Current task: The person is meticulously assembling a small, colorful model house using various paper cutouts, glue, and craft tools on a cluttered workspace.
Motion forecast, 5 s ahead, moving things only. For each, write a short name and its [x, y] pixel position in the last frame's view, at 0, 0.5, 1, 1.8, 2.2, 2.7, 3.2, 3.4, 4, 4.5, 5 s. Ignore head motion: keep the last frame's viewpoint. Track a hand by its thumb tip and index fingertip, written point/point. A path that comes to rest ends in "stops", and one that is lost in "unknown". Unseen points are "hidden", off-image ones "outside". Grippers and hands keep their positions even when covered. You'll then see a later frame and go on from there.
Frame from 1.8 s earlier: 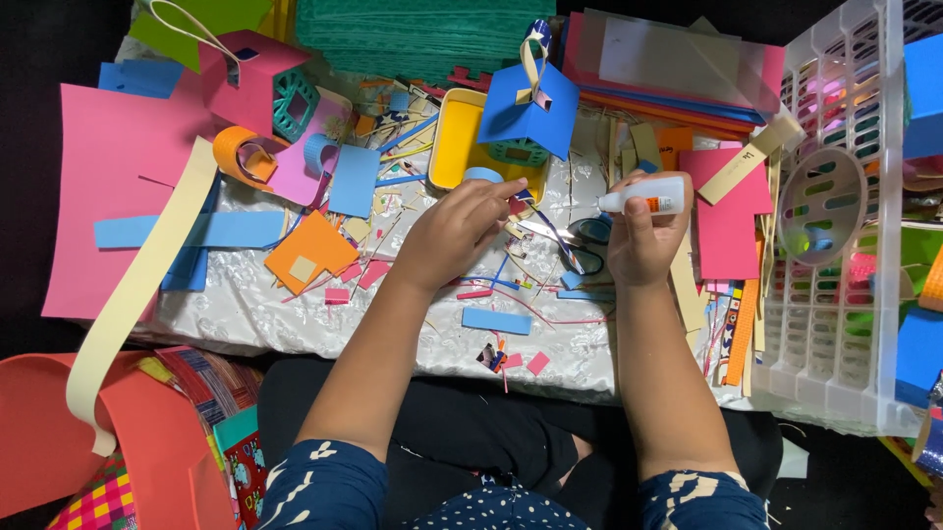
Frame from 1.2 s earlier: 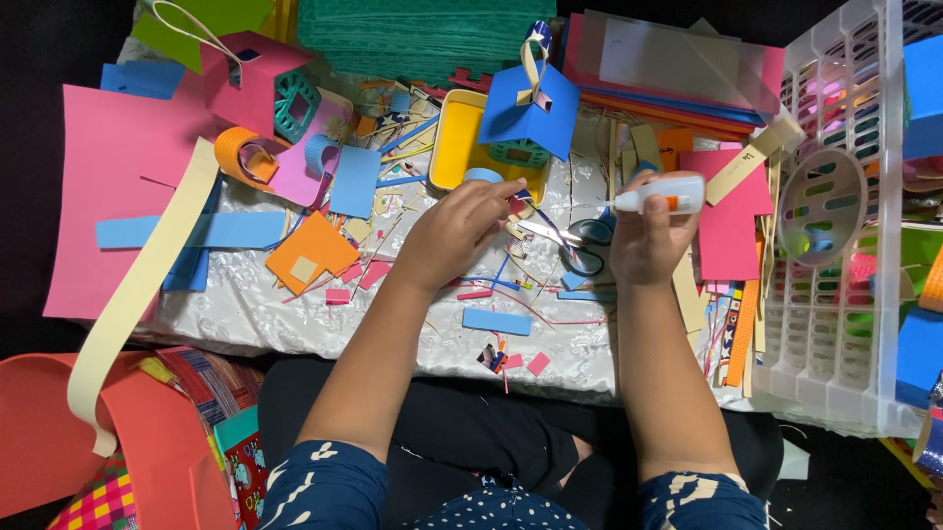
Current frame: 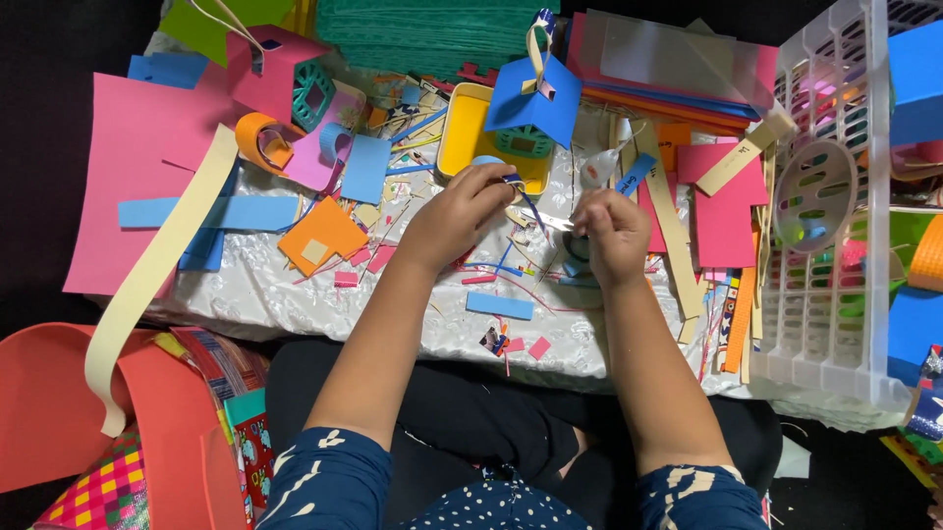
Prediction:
thin printed paper strip with pink tab: [526, 197] [539, 209] [537, 210] [540, 213] [543, 203] stops
left hand: [503, 208]/[515, 195] [501, 214]/[516, 205] [501, 214]/[515, 202] [502, 218]/[521, 204] [510, 219]/[524, 208] [518, 223]/[532, 204] [523, 223]/[536, 207] stops
right hand: [595, 208]/[580, 229] [559, 229]/[552, 234] [552, 242]/[547, 238] [549, 243]/[546, 240] [542, 235]/[543, 226] [552, 227]/[550, 222] [549, 235]/[546, 232] [558, 234]/[560, 227] [546, 217]/[549, 218] [542, 218]/[543, 218] [537, 217]/[536, 214]

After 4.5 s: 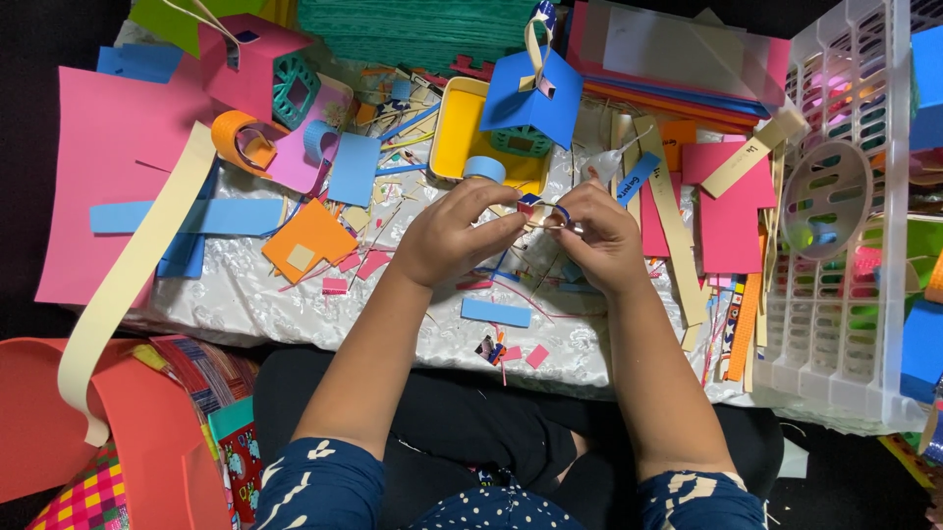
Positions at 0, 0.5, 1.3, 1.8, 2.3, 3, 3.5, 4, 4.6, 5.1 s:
thin printed paper strip with pink tab: [547, 212] [548, 213] [544, 206] [540, 205] [540, 202] [538, 200] [545, 194] [527, 200] stops
left hand: [514, 227]/[527, 219] [518, 230]/[532, 218] [520, 229]/[533, 214] [524, 230]/[532, 211] [527, 229]/[533, 208] [519, 220]/[525, 195] [513, 207]/[531, 193] [501, 192]/[516, 176] [508, 196]/[522, 181] [528, 233]/[531, 174]
right hand: [544, 224]/[545, 225] [539, 223]/[538, 220] [538, 226]/[538, 218] [530, 224]/[545, 224] [532, 219]/[543, 218] [529, 218]/[554, 184] [536, 207]/[553, 190] [553, 204]/[547, 181] [552, 192]/[532, 182] [548, 190]/[528, 192]

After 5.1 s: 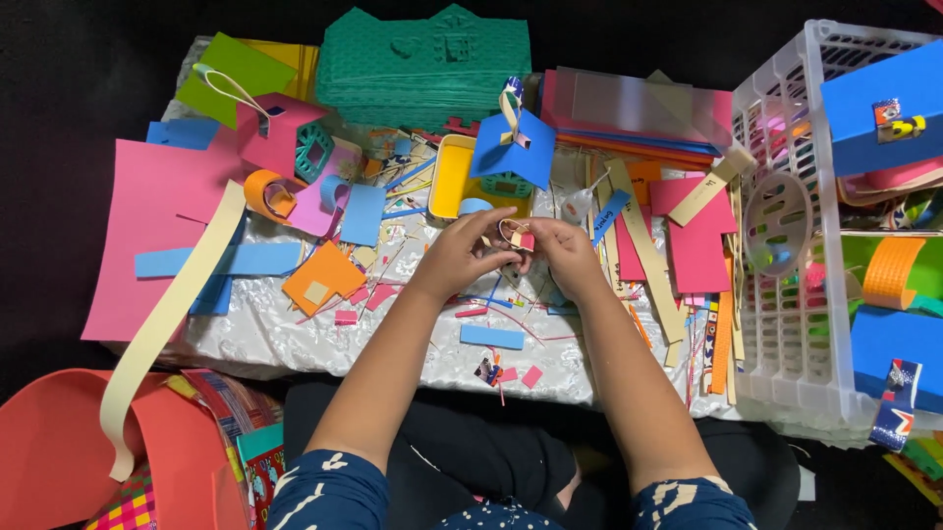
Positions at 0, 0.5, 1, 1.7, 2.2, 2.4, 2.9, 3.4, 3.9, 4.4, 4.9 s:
thin printed paper strip with pink tab: [516, 234] [510, 233] [513, 223] [513, 227] [513, 224] [533, 215] [539, 207] [547, 229] [565, 232] [558, 242] [563, 236]
blue-roofed model house with yellow tray base: [494, 166] [494, 166] [494, 166] [494, 166] [494, 166] [494, 166] [496, 170] [491, 187] [491, 177] [493, 179] [491, 185]
left hand: [514, 257]/[513, 206] [510, 254]/[513, 207] [505, 244]/[500, 193] [505, 241]/[508, 215] [505, 240]/[506, 216] [491, 230]/[487, 220] [447, 222]/[448, 218] [485, 252]/[492, 238] [485, 237]/[495, 229] [512, 246]/[510, 244] [448, 239]/[435, 211]
right hand: [530, 221]/[513, 223] [516, 223]/[504, 227] [522, 227]/[511, 215] [514, 239]/[514, 211] [514, 237]/[514, 214] [535, 226]/[534, 208] [534, 222]/[540, 205] [561, 232]/[565, 221] [562, 236]/[567, 221] [542, 249]/[544, 232] [628, 233]/[635, 227]

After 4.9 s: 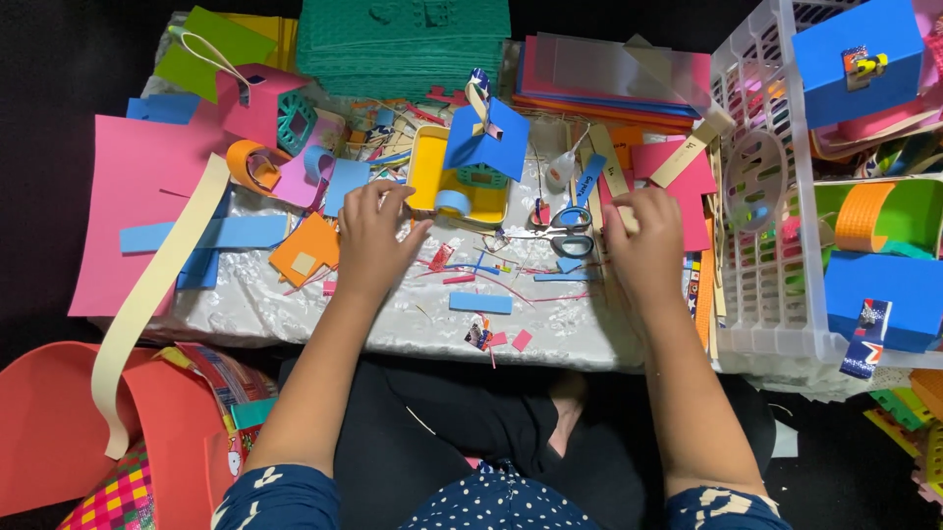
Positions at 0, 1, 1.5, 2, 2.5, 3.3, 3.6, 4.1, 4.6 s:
notched dark pink paper piece: [679, 187] [680, 175] [730, 167] [665, 204] stops
light pink strip with handwriting: hidden hidden hidden hidden hidden [700, 188] [704, 190] [739, 161] [598, 149]
left hand: [427, 221]/[413, 193] [427, 225]/[416, 217] stops
right hand: [607, 209]/[613, 203] [667, 217]/[716, 184] [736, 194]/[749, 175] [688, 248]/[693, 253] [664, 247]/[694, 248] [696, 234]/[720, 226] [679, 248]/[712, 231] [701, 224]/[705, 221] [622, 207]/[628, 215]

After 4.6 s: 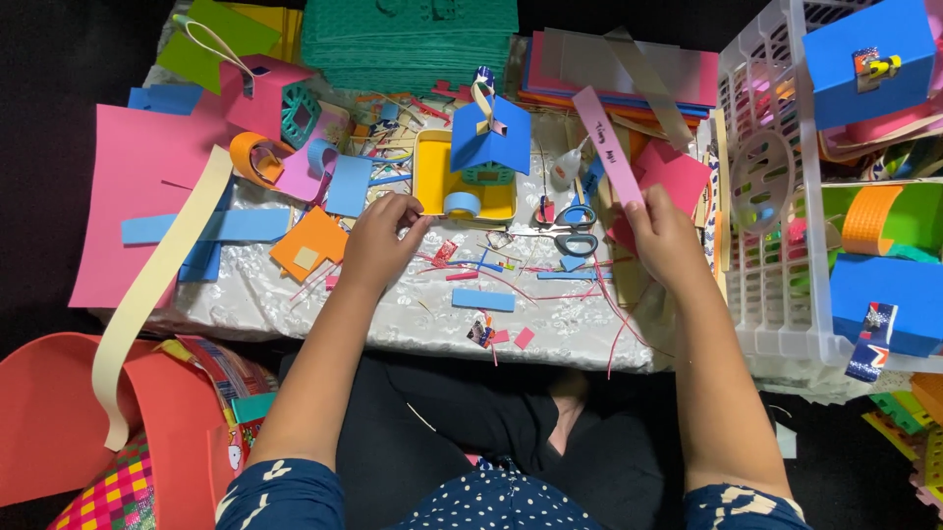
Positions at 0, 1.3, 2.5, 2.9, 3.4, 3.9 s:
light pink strip with handwriting: [607, 146] [608, 175] [607, 158] stops
large pink paper sheet: [141, 193] [141, 193] [149, 166] [126, 159] [38, 117] [114, 173]
left hand: [425, 220]/[420, 214] [425, 218]/[422, 207] [140, 181]/[103, 179] [134, 175]/[89, 176] outside [227, 150]/[191, 127]
right hand: [630, 204]/[635, 212] [606, 197]/[620, 159] [599, 201]/[602, 167] stops

